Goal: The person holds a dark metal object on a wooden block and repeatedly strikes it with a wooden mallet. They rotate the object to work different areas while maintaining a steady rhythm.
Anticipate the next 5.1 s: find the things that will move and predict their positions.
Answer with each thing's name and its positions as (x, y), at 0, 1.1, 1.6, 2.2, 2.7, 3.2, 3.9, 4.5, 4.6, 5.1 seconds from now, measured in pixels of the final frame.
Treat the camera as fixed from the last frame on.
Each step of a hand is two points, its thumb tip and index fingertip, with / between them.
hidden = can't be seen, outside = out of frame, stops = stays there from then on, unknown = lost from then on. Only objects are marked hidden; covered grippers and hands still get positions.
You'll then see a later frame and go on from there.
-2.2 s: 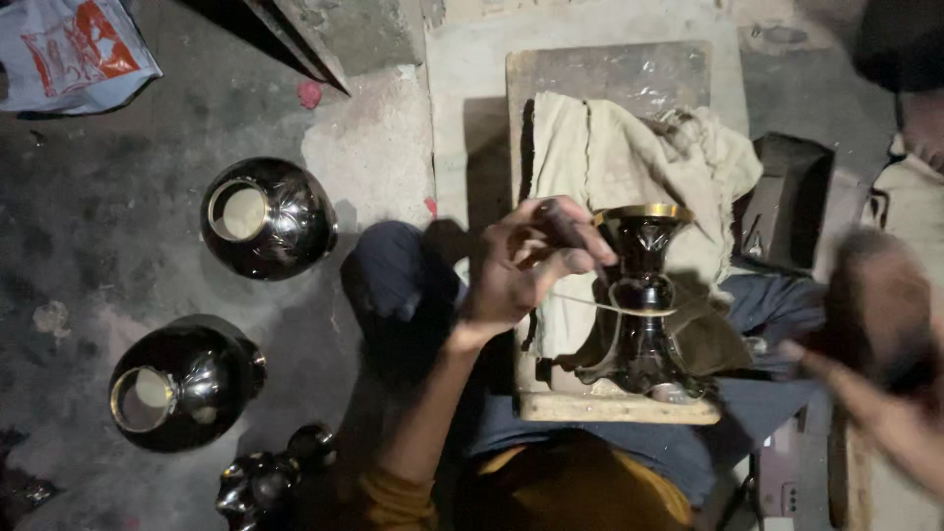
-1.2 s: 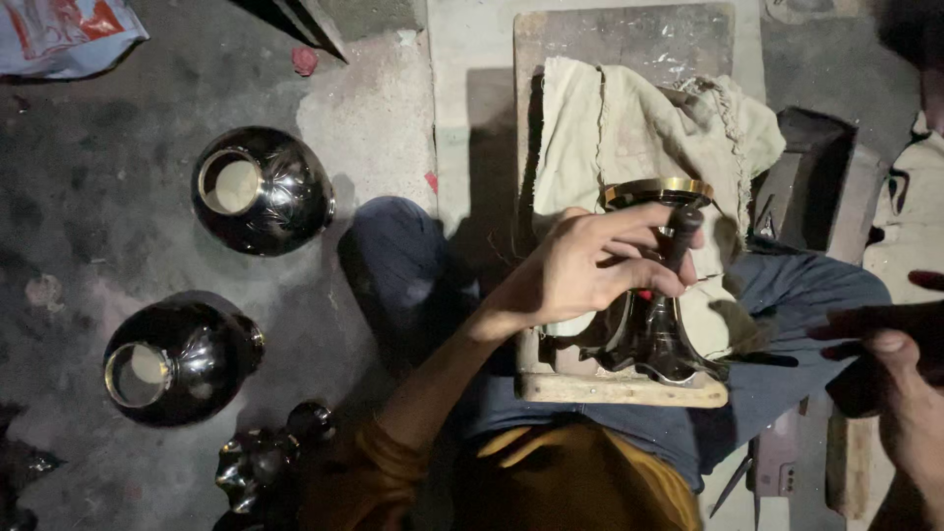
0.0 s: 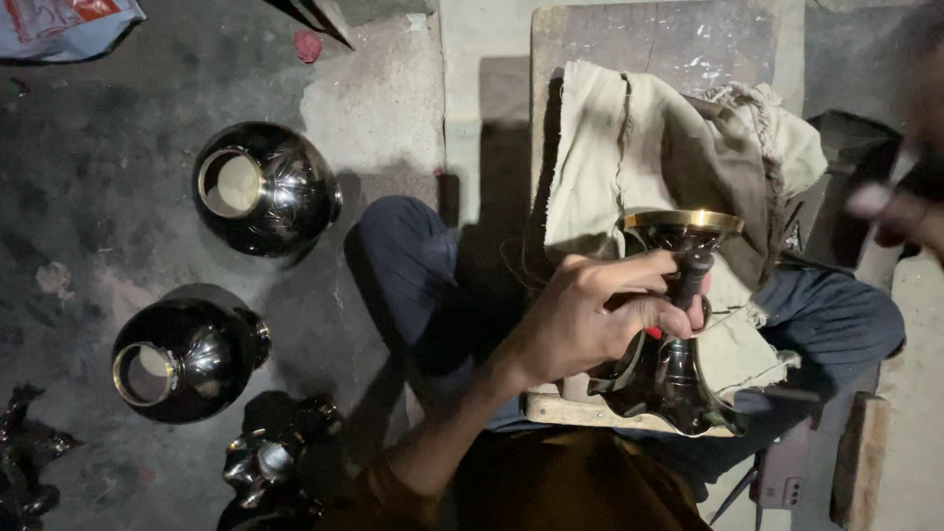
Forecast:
wooden mallet: (923, 148) (655, 197) (687, 97) (707, 181) (729, 170) (726, 130) (730, 181) (768, 194) (820, 115) (904, 176)
dark metal chisel: (687, 283) (607, 295) (638, 284) (641, 280) (629, 280) (641, 283) (645, 275) (667, 264) (683, 262) (731, 275)
left hand: (682, 312)/(694, 305) (627, 304)/(612, 300) (651, 306)/(650, 287) (656, 302)/(650, 274) (655, 303)/(632, 291) (669, 299)/(668, 290) (663, 303)/(668, 289) (669, 294)/(657, 260) (694, 289)/(684, 236) (726, 306)/(741, 242)
right hand: (805, 216)/(782, 127) (710, 149)/(639, 134) (733, 137)/(671, 64) (788, 184)/(674, 151) (769, 178)/(680, 134) (775, 175)/(705, 100) (828, 185)/(737, 141) (842, 195)/(741, 121) (825, 210)/(764, 148) (808, 265)/(835, 198)

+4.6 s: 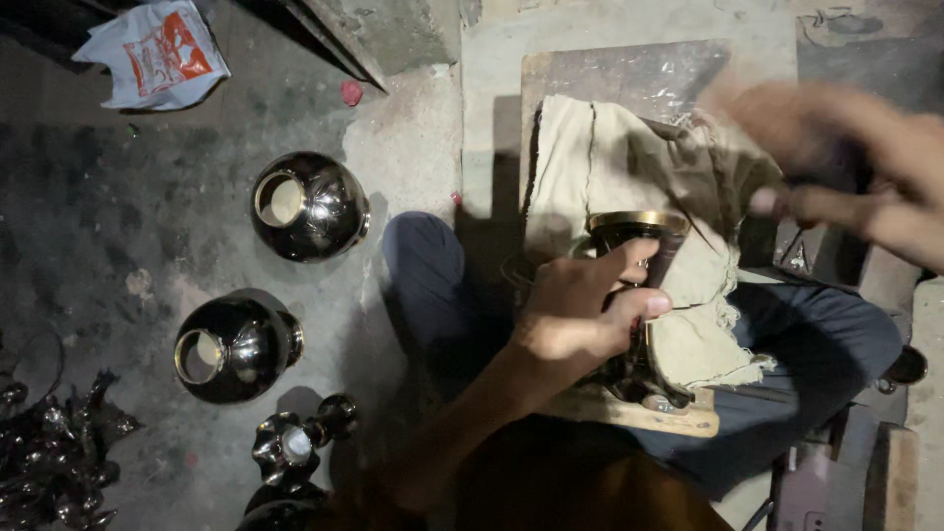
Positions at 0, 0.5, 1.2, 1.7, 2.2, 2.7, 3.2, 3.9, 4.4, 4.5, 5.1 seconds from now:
wooden mallet: (804, 140) (898, 196) (914, 384) (925, 378) (937, 310) (723, 90) (686, 196) (815, 207) (927, 316) (862, 332) (894, 368)
dark metal chisel: (658, 268) (706, 282) (745, 328) (713, 291) (621, 276) (610, 271) (626, 269) (691, 283) (725, 314) (732, 323) (689, 294)
left hand: (666, 292)/(660, 245) (701, 310)/(716, 252) (704, 340)/(758, 305) (709, 312)/(753, 280) (639, 304)/(627, 277) (627, 297)/(619, 272) (627, 305)/(644, 300) (684, 313)/(697, 260) (703, 341)/(737, 291) (691, 346)/(729, 306) (675, 319)/(703, 274)
right hand: (819, 229)/(754, 171) (808, 283)/(834, 220) (868, 347)/(881, 359) (846, 374)/(900, 368) (896, 273)/outside (744, 183)/(743, 120) (767, 217)/(708, 185) (805, 271)/(802, 212) (838, 355)/(851, 327) (852, 370)/(866, 336) (886, 399)/(884, 345)

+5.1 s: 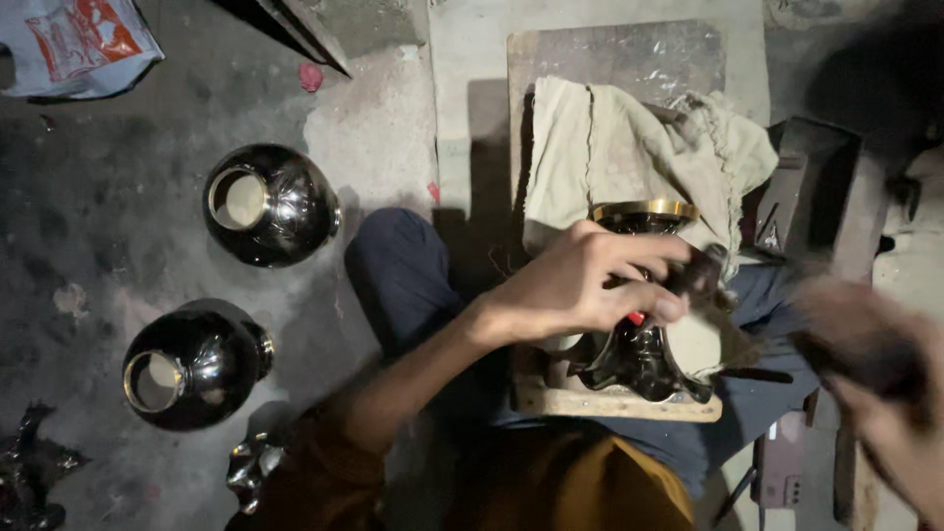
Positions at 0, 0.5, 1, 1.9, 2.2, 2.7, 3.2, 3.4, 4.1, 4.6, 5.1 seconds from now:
wooden mallet: (858, 336) (867, 165) (777, 226) (686, 197) (662, 171) (667, 139) (881, 197) (866, 187) (835, 186) (754, 224) (779, 77)
dark metal chisel: (686, 280) (670, 272) (667, 269) (618, 266) (597, 277) (579, 281) (686, 289) (693, 293) (674, 287) (667, 286) (636, 272)
left hand: (674, 307)/(697, 259) (660, 302)/(660, 265) (655, 315)/(665, 298) (632, 291)/(614, 252) (622, 290)/(605, 276) (607, 294)/(595, 280) (669, 319)/(692, 295) (676, 318)/(702, 303) (659, 306)/(684, 295) (656, 308)/(671, 290) (645, 298)/(647, 288)
right hand: (853, 366)/(848, 316) (848, 258)/(823, 192) (823, 260)/(777, 192) (767, 205)/(683, 161) (762, 167)/(682, 159) (693, 102)/(676, 119) (808, 293)/(807, 263) (811, 298)/(812, 264) (783, 274)/(776, 224) (751, 233)/(726, 174) (749, 218)/(700, 171)

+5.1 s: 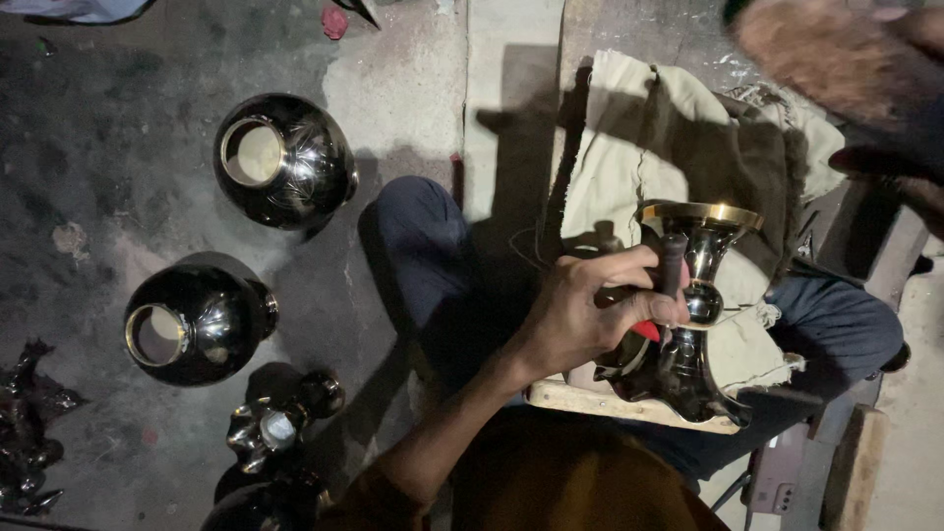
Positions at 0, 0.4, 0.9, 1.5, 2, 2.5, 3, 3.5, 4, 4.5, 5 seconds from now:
wooden mallet: (855, 74) (732, 202) (678, 193) (672, 194) (910, 169) (934, 138) (853, 234) (882, 265) (828, 296) (700, 378) (825, 359)
dark metal chisel: (671, 273) (645, 271) (623, 275) (617, 287) (700, 272) (705, 281) (711, 282) (736, 301) (712, 303) (556, 193) (734, 231)
black flared metal vase with brass rim: (689, 304) (689, 304) (689, 304) (689, 304) (689, 304) (689, 304) (689, 304) (689, 304) (689, 304) (676, 288) (671, 295)
left hand: (679, 302)/(680, 290) (660, 293)/(659, 275) (645, 294)/(634, 282) (639, 306)/(623, 284) (707, 317)/(712, 298) (696, 312)/(722, 280) (708, 312)/(721, 234) (706, 312)/(759, 275) (688, 309)/(726, 302) (575, 207)/(572, 164) (715, 273)/(750, 227)
right hand: (793, 225)/(747, 169) (803, 219)/(730, 172) (750, 186)/(686, 150) (731, 202)/(664, 163) (827, 255)/(820, 244) (836, 214)/(850, 184) (821, 258)/(818, 228) (878, 319)/(870, 258) (852, 360)/(861, 289) (702, 402)/(726, 350) (750, 362)/(809, 340)

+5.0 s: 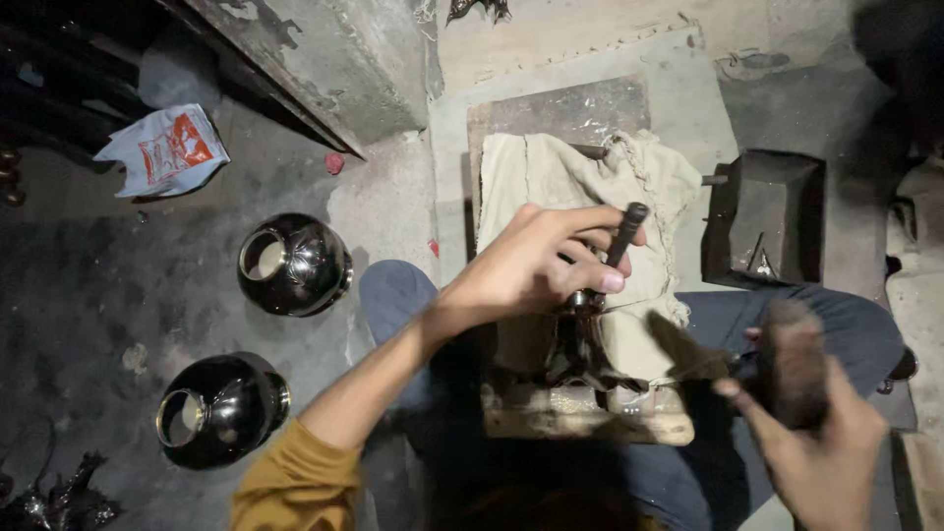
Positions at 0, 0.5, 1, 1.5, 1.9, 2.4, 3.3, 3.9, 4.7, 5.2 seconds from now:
wooden mallet: (792, 366) (826, 292) (875, 298) (835, 277) (861, 282) (867, 339) (917, 396) (868, 292) (799, 128) (724, 198)
dark metal chisel: (621, 243) (669, 254) (699, 261) (704, 262) (709, 271) (719, 293) (709, 269) (712, 274) (650, 231) (623, 247)
left hand: (613, 281)/(637, 239) (638, 281)/(684, 236) (662, 286)/(704, 228) (654, 284)/(712, 240) (671, 300)/(730, 250) (670, 308)/(725, 273) (672, 296)/(717, 253) (669, 299)/(718, 257) (622, 265)/(644, 216) (610, 264)/(620, 224)
right hand: (722, 382)/(772, 349) (766, 327)/(796, 311) (801, 301)/(835, 289) (791, 324)/(831, 271) (787, 304)/(887, 230) (782, 356)/(851, 300) (838, 366)/(915, 369) (787, 318)/(835, 265) (779, 236)/(774, 141) (809, 237)/(732, 150)

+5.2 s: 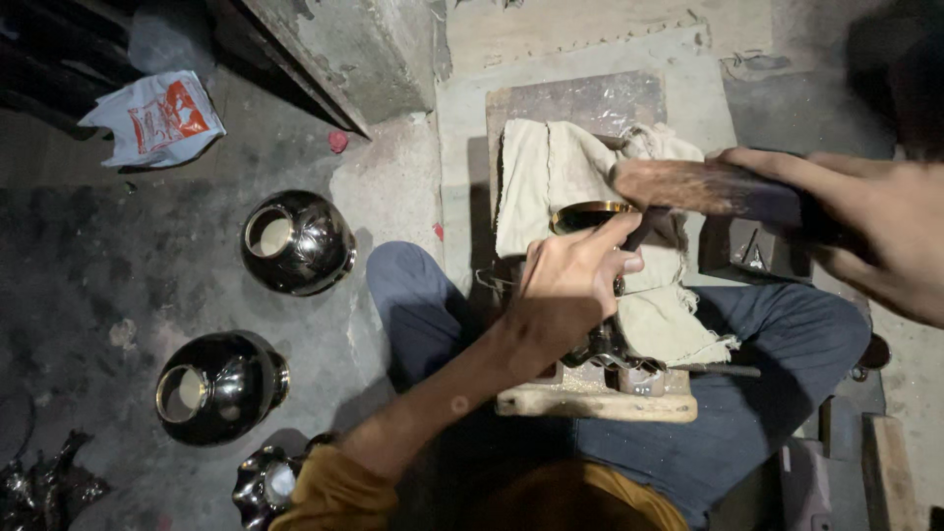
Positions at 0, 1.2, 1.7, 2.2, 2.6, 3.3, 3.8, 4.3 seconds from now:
wooden mallet: (730, 193) (841, 244) (800, 259) (888, 294) (878, 334) (862, 313) (869, 316) (855, 242)
dark metal chisel: (637, 236) (673, 238) (691, 249) (705, 262) (715, 276) (705, 265) (709, 264) (669, 234)
left hand: (624, 252)/(636, 213) (642, 271)/(670, 229) (681, 281)/(706, 220) (661, 282)/(707, 238) (664, 296)/(713, 259) (672, 283)/(717, 239) (671, 283)/(713, 245) (642, 264)/(666, 217)
right hand: (807, 233)/(741, 148) (786, 298)/(818, 287) (795, 313)/(809, 243) (811, 320)/(868, 262) (818, 345)/(838, 320) (790, 350)/(825, 358) (791, 315)/(848, 296) (812, 231)/(798, 218)

